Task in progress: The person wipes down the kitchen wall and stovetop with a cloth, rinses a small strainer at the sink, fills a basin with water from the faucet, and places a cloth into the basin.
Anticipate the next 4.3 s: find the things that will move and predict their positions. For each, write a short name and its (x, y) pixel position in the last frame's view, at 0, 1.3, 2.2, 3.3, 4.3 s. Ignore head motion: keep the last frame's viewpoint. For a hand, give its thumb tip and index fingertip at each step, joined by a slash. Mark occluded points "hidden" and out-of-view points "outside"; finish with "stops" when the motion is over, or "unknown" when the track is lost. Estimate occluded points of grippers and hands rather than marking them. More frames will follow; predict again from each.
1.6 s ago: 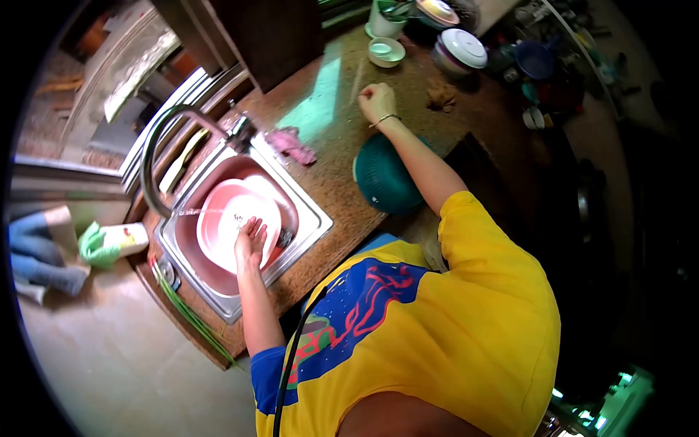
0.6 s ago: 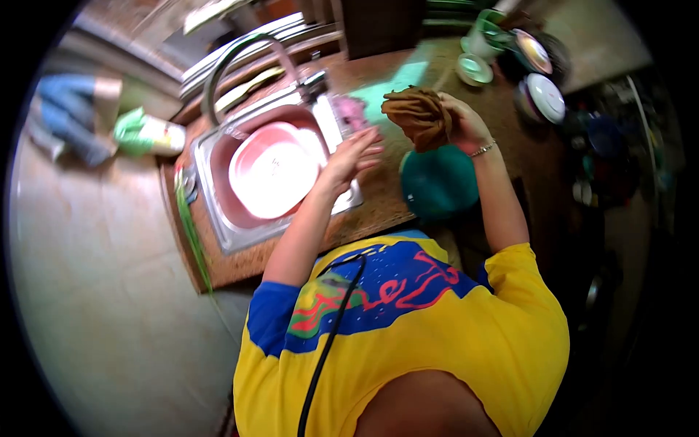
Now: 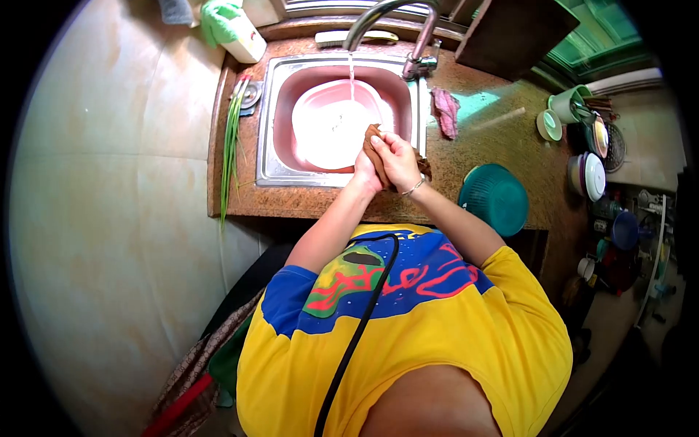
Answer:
brown cloth: (379, 156) (279, 188) (428, 175) (443, 183) (428, 178)
pink cloth: (446, 111) (446, 111) (446, 111) (446, 111) (329, 172)
left hand: (370, 130)/(388, 132) (254, 159)/(243, 143) (408, 181)/(409, 169) (414, 201)/(416, 189) (318, 180)/(326, 161)
right hand: (372, 140)/(368, 138) (309, 200)/(313, 194) (451, 150)/(440, 138) (458, 150)/(460, 141) (382, 164)/(380, 151)

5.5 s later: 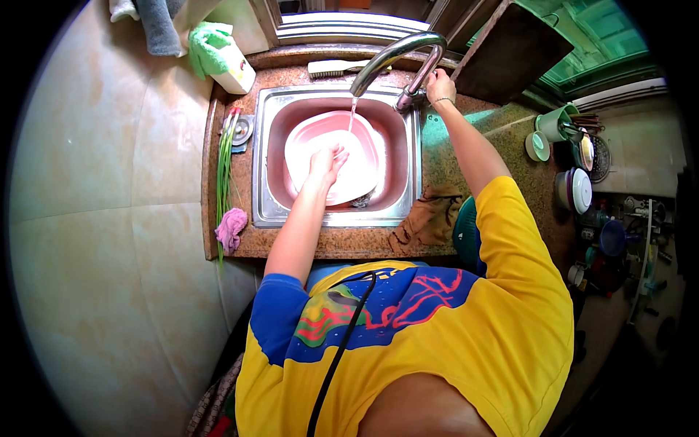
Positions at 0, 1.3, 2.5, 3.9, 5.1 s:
left hand: (336, 147)/(339, 144) (322, 141)/(329, 141) (323, 134)/(330, 131) (331, 136)/(331, 133) (300, 178)/(297, 171)
right hand: (432, 72)/(435, 72) (434, 94)/(438, 98) (391, 124)/(388, 127) (431, 86)/(432, 81) (379, 163)/(384, 154)

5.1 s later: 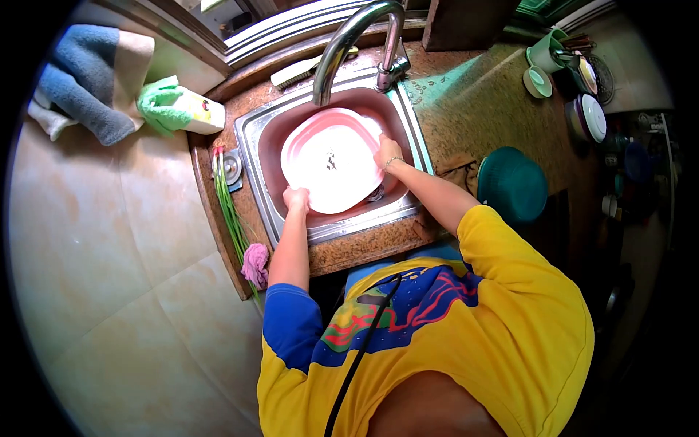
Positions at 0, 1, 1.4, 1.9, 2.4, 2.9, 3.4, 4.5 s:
brown cloth: (453, 186) (446, 203) (449, 208) (515, 254) (545, 214) (484, 112) stops
pink plastic basin: (332, 161) (352, 184) (363, 187) (434, 142) (478, 104) (488, 104) stops
teal plastic basin: (512, 186) (512, 186) (512, 186) (512, 186) (512, 186) (512, 186) (509, 190) (275, 254)
left hand: (306, 190)/(301, 184) (311, 222)/(307, 209) (323, 235)/(319, 220) (401, 186)/(399, 175) (458, 127)/(452, 123) (466, 133)/(463, 147) (492, 223)/(488, 227) (262, 299)/(262, 287)
right hand: (380, 152)/(382, 140) (439, 194)/(451, 174) (458, 199)/(463, 199) (543, 265)/(546, 259) (581, 230)/(583, 225) (517, 120)/(517, 113) (546, 183)/(542, 184) (410, 239)/(406, 233)

